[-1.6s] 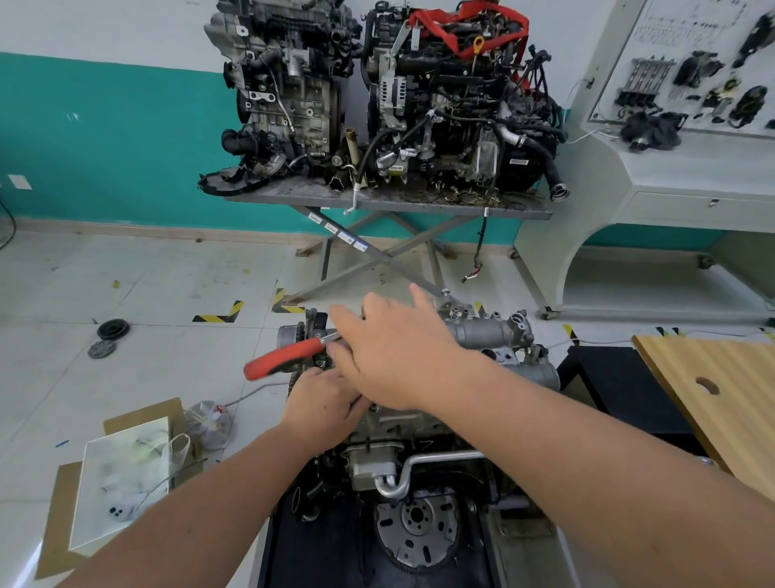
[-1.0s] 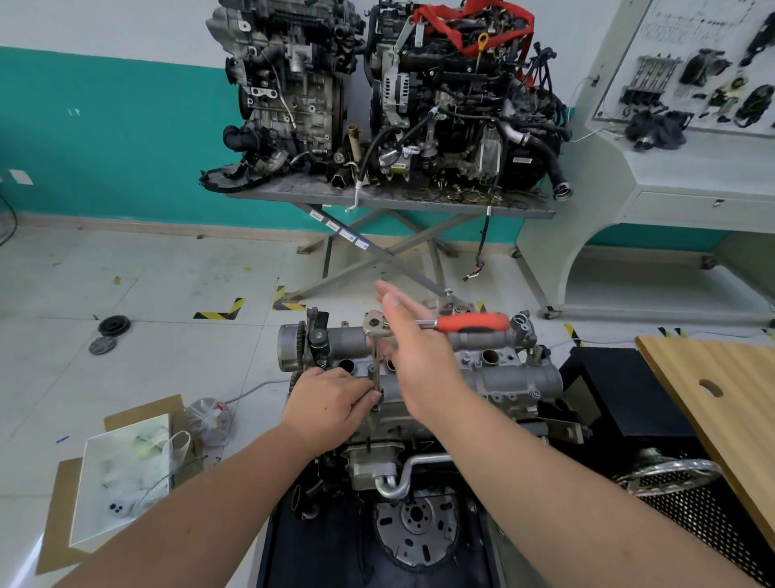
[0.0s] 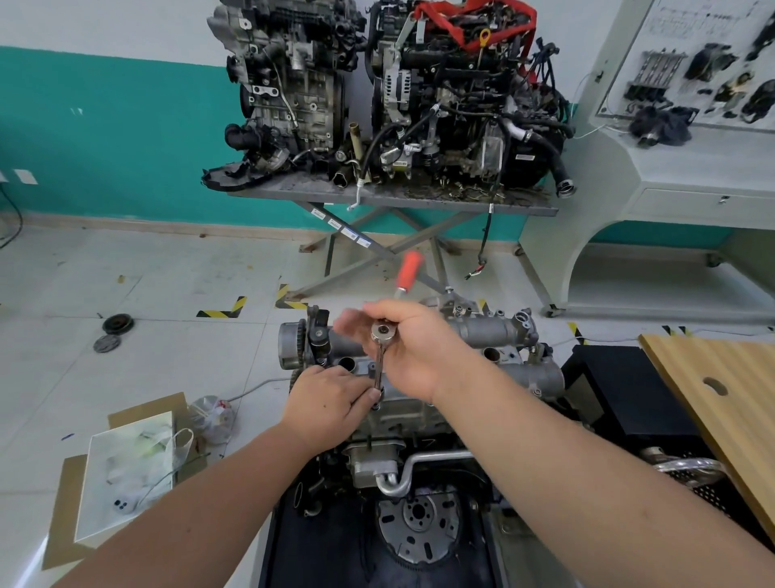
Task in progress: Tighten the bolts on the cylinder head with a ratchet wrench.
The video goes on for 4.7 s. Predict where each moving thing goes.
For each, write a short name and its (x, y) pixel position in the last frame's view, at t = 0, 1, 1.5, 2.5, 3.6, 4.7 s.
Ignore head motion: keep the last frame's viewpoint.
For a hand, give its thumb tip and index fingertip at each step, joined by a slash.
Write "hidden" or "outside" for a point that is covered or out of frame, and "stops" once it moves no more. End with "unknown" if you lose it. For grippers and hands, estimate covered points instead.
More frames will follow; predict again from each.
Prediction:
red-handled ratchet wrench: (401, 290) (349, 377) (352, 290) (333, 356) (337, 296) (374, 384)
left hand: (371, 385)/(359, 402) (370, 378)/(365, 394) (372, 385)/(363, 400) (373, 382)/(369, 389) (373, 384)/(361, 398) (367, 388)/(358, 401)
right hand: (358, 310)/(349, 315) (368, 353)/(345, 316) (362, 306)/(362, 327) (343, 350)/(348, 311) (373, 291)/(348, 305) (375, 333)/(351, 319)

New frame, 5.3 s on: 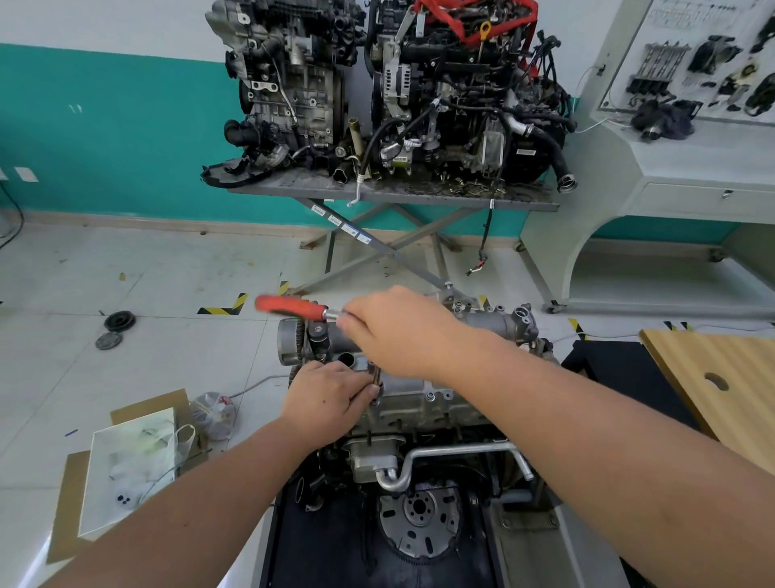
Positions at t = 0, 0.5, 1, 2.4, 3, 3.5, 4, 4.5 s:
red-handled ratchet wrench: (325, 314) (430, 296) (378, 282) (345, 292) (342, 299) (417, 289) (414, 385) (309, 342)
right hand: (334, 307)/(356, 333) (379, 300)/(403, 297) (359, 306)/(356, 309) (341, 302)/(331, 315) (364, 322)/(343, 325) (364, 308)/(391, 303) (371, 336)/(366, 302) (322, 326)/(335, 309)

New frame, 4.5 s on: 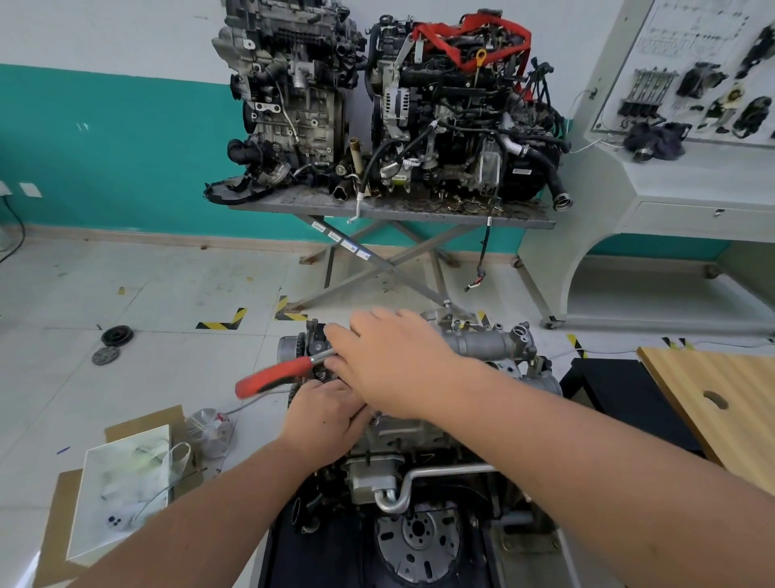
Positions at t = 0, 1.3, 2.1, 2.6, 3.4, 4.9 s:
red-handled ratchet wrench: (310, 363) (428, 330) (353, 397) (330, 319) (364, 397) (325, 381)
left hand: (366, 400)/(355, 410) (372, 405)/(353, 419) (352, 428)/(346, 423) (373, 402)/(357, 415) (356, 408)/(349, 418) (362, 394)/(361, 380)
right hand: (323, 347)/(336, 330) (368, 342)/(398, 331) (363, 369)/(342, 350) (343, 323)/(361, 348) (351, 352)/(332, 335) (340, 367)/(321, 328)

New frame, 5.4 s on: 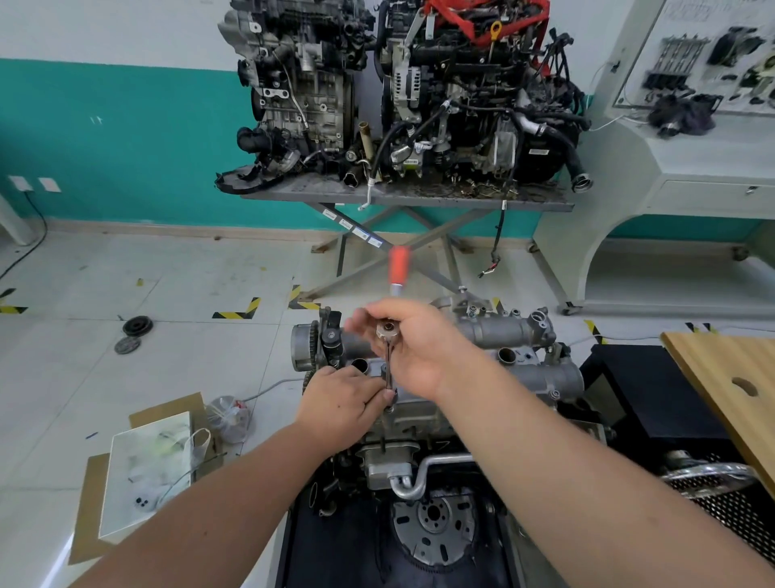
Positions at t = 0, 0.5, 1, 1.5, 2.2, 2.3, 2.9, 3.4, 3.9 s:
red-handled ratchet wrench: (396, 287) (400, 378) (328, 333) (392, 282) (455, 319) (453, 336) (329, 339) (350, 294) (423, 295)
left hand: (388, 386)/(379, 401) (379, 371)/(368, 403) (385, 385)/(373, 400) (388, 384)/(375, 400) (387, 387)/(375, 401) (387, 384)/(373, 402) (388, 385)/(376, 398) (347, 322)/(389, 346) (431, 306)/(417, 320)
right hand: (361, 309)/(359, 309) (367, 319)/(361, 301) (340, 318)/(369, 323) (381, 296)/(382, 310) (412, 296)/(393, 305) (407, 302)/(382, 296) (341, 326)/(355, 312) (362, 301)/(359, 326) (377, 328)/(378, 325)

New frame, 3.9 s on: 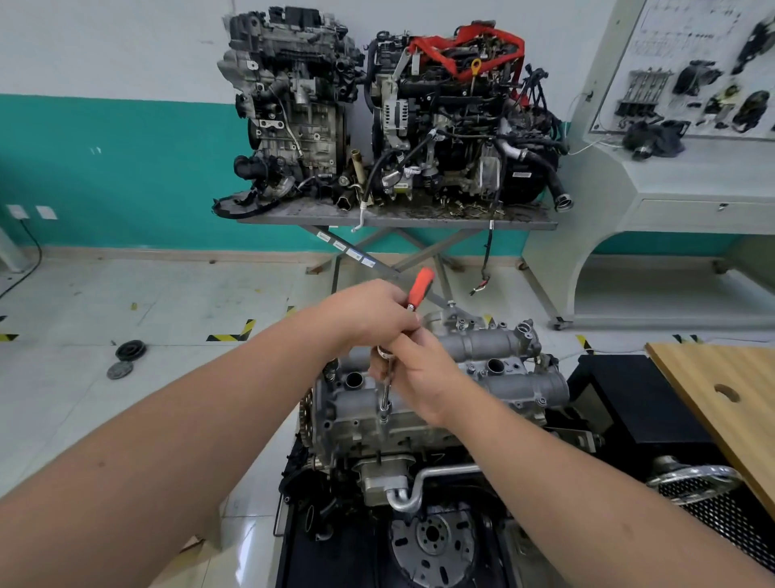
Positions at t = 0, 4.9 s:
red-handled ratchet wrench: (412, 307) (445, 328)
left hand: (419, 317)/(407, 331) (442, 326)/(411, 337)

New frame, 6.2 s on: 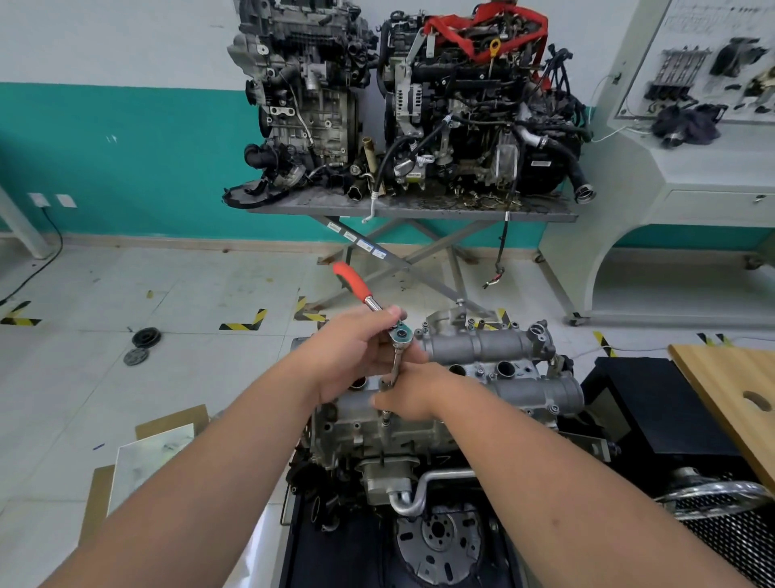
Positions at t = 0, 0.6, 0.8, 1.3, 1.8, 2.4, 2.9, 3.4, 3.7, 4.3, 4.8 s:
red-handled ratchet wrench: (368, 298) (431, 372) (363, 381) (392, 293) (438, 322) (334, 310) (375, 295) (432, 315) (409, 372) (356, 299) (429, 311)
left hand: (399, 308)/(403, 322) (442, 343)/(403, 350) (388, 321)/(411, 319) (403, 302)/(409, 314) (437, 327)/(402, 335) (357, 295)/(384, 315) (382, 314)/(398, 314) (431, 319)/(393, 332) (432, 335)/(405, 327) (371, 305)/(384, 307) (420, 320)/(397, 329)

